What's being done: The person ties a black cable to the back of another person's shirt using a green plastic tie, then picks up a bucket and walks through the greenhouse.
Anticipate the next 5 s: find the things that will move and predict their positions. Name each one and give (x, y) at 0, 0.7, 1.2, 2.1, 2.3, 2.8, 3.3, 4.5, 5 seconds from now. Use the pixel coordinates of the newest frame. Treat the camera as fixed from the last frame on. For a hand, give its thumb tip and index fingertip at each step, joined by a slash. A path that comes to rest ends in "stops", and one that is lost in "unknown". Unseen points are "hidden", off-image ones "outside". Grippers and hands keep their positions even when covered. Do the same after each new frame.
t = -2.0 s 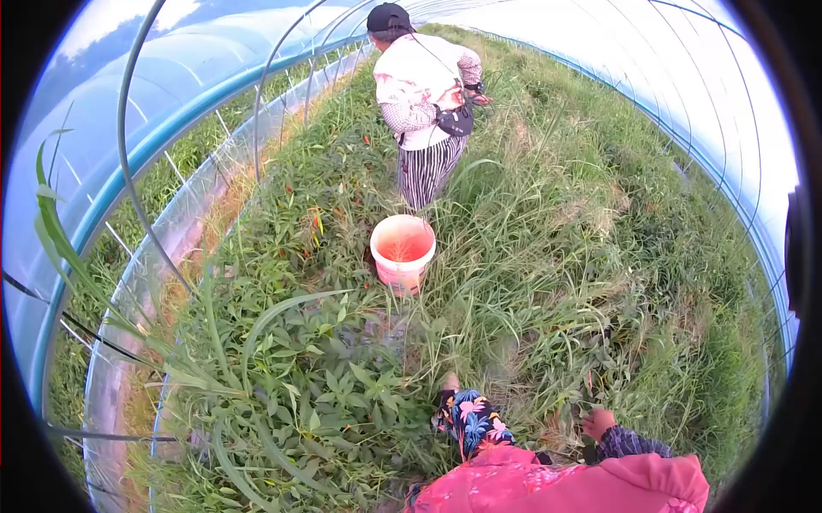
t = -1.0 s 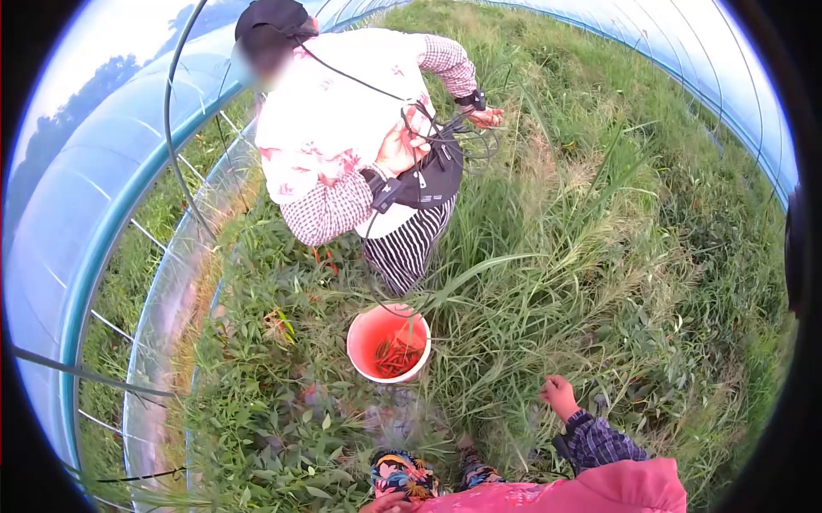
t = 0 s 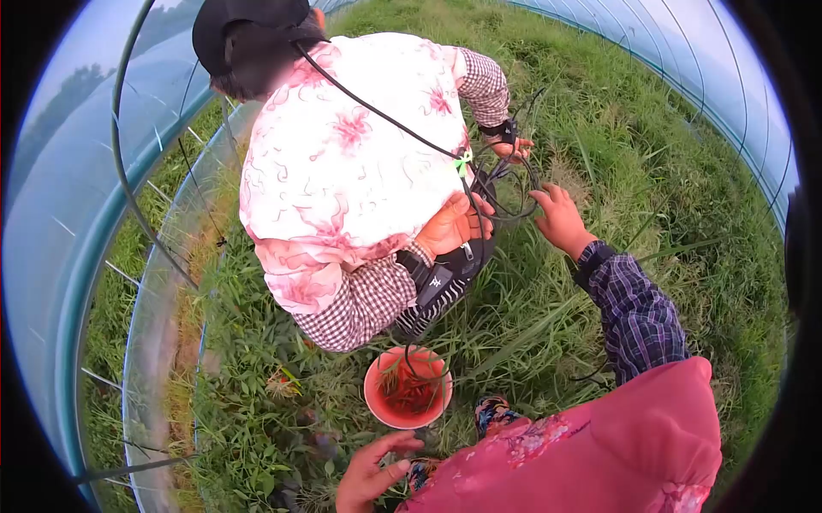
black cable: (482, 190) (498, 179) (494, 229) (471, 275) (489, 275) (484, 285) (517, 278) (464, 298) (536, 244)
left hand: (404, 464)/(410, 438) (515, 270)/(491, 242) (514, 295)/(519, 291) (535, 299)/(543, 296) (552, 306)/(558, 313) (551, 305)/(551, 307) (545, 314)/(540, 304) (541, 381)/(461, 357) (627, 350)/(595, 296)
right hand: (542, 220)/(536, 194) (565, 177)/(564, 171) (586, 232)/(579, 222) (558, 302)/(557, 286) (589, 201)/(586, 186) (571, 192)/(568, 185) (598, 193)/(595, 186) (575, 295)/(568, 290) (588, 312)/(560, 282)

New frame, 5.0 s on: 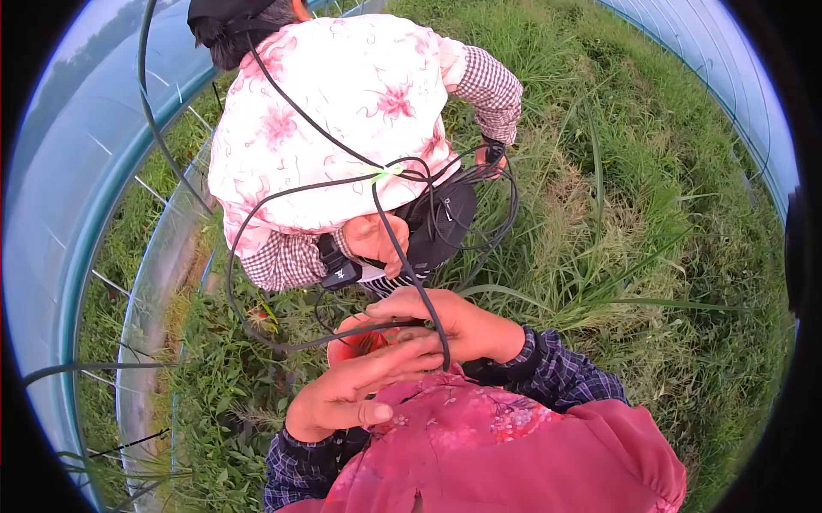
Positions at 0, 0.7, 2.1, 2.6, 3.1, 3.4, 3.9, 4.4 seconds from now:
black cable: (405, 260) (389, 257) (389, 175) (367, 206) (370, 164) (343, 104) (411, 59) (402, 99)
left hand: (396, 415)/(427, 341) (348, 335)/(364, 310) (414, 175)/(413, 174) (427, 205)/(427, 206) (432, 193)/(429, 195) (442, 195)/(437, 196) (476, 214)/(458, 196) (420, 123)/(405, 122)
right hand: (403, 353)/(374, 309) (400, 349)/(370, 325) (506, 254)/(493, 246) (463, 96)/(449, 75) (394, 72)/(374, 71) (372, 154)/(372, 70) (381, 71)/(376, 75) (369, 96)/(382, 82)

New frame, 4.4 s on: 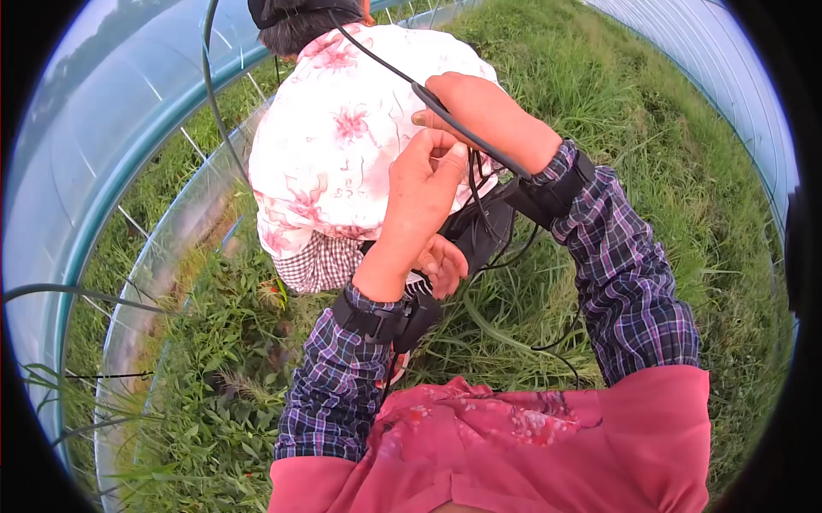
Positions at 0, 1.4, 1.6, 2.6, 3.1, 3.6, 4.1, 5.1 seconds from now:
black cable: (456, 126) (434, 131) (446, 128) (442, 135) (435, 168) (443, 170) (421, 149) (428, 149)
green plastic tie: hidden (470, 146) (484, 142) (473, 148) (464, 159) (477, 163) (465, 157) (471, 149)
left hand: (467, 154)/(454, 149) (407, 111)/(410, 108) (429, 106)/(430, 104) (423, 118)/(425, 114) (458, 171)/(447, 149) (465, 171)/(456, 141) (434, 146)/(433, 150) (444, 144)/(444, 147)
right hand: (426, 115)/(441, 103) (534, 156)/(525, 144) (496, 168)/(487, 139) (465, 169)/(458, 139) (469, 178)/(458, 158) (479, 182)/(475, 167) (473, 178)/(467, 161) (478, 166)/(477, 147)

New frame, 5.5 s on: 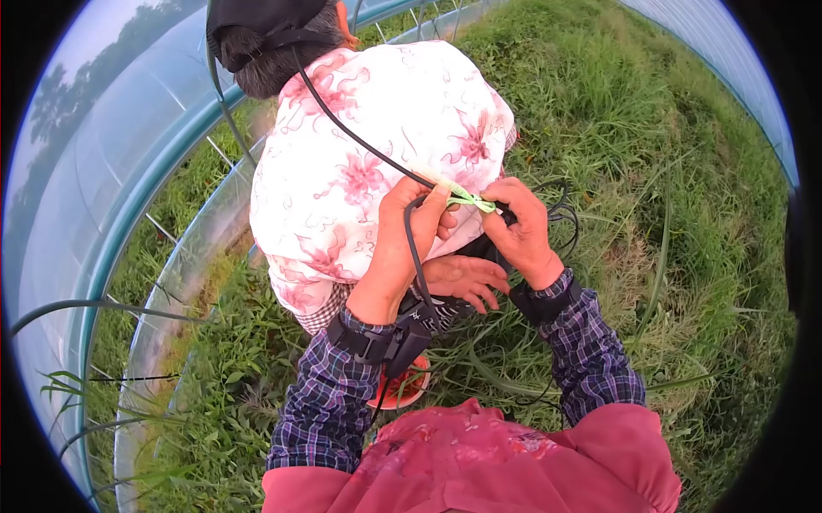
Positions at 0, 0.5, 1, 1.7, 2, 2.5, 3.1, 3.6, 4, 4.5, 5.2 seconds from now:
black cable: (428, 192) (420, 197) (425, 201) (430, 199) (441, 209) (432, 246) (458, 261) (427, 230) (427, 202) (413, 218) (410, 221)
green plastic tie: (474, 201) (464, 201) (468, 206) (468, 208) (461, 220) (438, 215) (451, 207) (438, 215) (443, 215) (441, 214) (425, 210)
left hand: (445, 186)/(450, 190) (437, 195)/(445, 195) (443, 197)/(450, 197) (443, 203)/(447, 189) (440, 220)/(444, 197) (431, 215)/(436, 199) (442, 253)/(429, 210) (417, 227)/(414, 193) (427, 227)/(428, 207) (419, 219)/(428, 209) (414, 223)/(423, 215)
right hand: (489, 213)/(486, 196) (471, 219)/(470, 198) (486, 218)/(483, 202) (535, 233)/(546, 212) (576, 298)/(577, 286) (432, 360)/(431, 340) (578, 346)/(580, 329) (487, 248)/(471, 236) (475, 188)/(459, 185) (476, 206)/(464, 191) (435, 227)/(430, 197)

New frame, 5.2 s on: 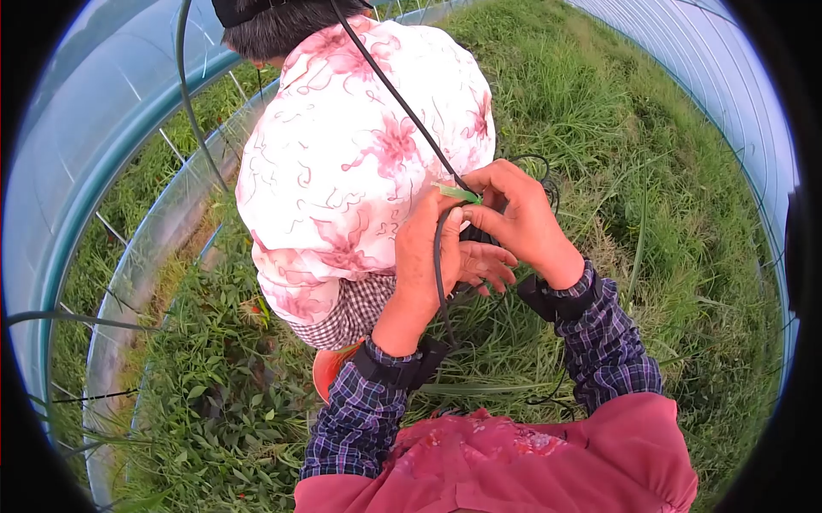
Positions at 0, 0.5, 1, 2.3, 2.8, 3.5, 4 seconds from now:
black cable: (450, 208) (452, 191) (447, 187) (427, 161) (402, 169) (413, 165) (420, 165)
green plastic tie: (466, 196) (472, 179) (463, 170) (440, 163) (417, 170) (428, 163) (433, 163)
left hand: (461, 210)/(467, 202) (454, 197)/(458, 185) (437, 195)/(435, 179) (446, 169)/(445, 155) (421, 173)/(421, 159) (437, 164)/(435, 157) (440, 163)/(441, 157)
right hand: (472, 215)/(469, 184) (492, 187)/(489, 163) (498, 284)/(497, 273) (478, 172)/(481, 164) (473, 186)/(473, 174) (467, 175)/(466, 157) (454, 162)/(449, 150)

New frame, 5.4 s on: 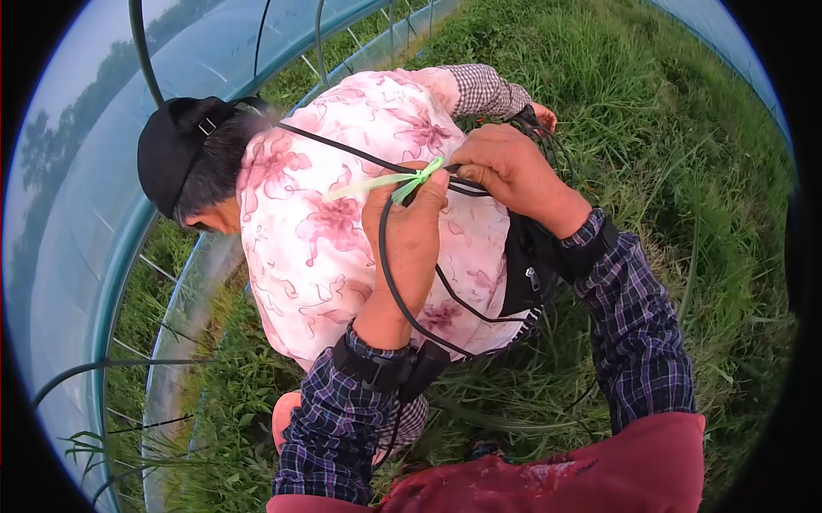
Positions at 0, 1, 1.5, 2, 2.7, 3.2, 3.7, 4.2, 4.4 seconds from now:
black cable: (408, 174) (413, 154) (390, 184) (381, 197) (370, 187) (358, 173) (362, 172) (356, 217) (358, 232)
green plastic tie: (420, 177) (427, 153) (408, 172) (397, 174) (391, 172) (380, 160) (378, 165) (367, 206) (361, 215)
left hand: (440, 175)/(437, 173) (443, 154)/(435, 147) (425, 171)/(415, 165) (412, 173)/(396, 165) (356, 203)/(372, 188) (314, 206)/(376, 174) (348, 231)/(354, 195) (367, 253)/(369, 214) (362, 265)/(367, 223)
right hand: (461, 174)/(458, 162) (482, 187)/(486, 165) (441, 217)/(440, 190) (433, 191)/(436, 172) (440, 184)/(431, 168) (402, 192)/(372, 135) (389, 145)/(388, 133) (387, 214)/(343, 188) (374, 232)/(348, 203)

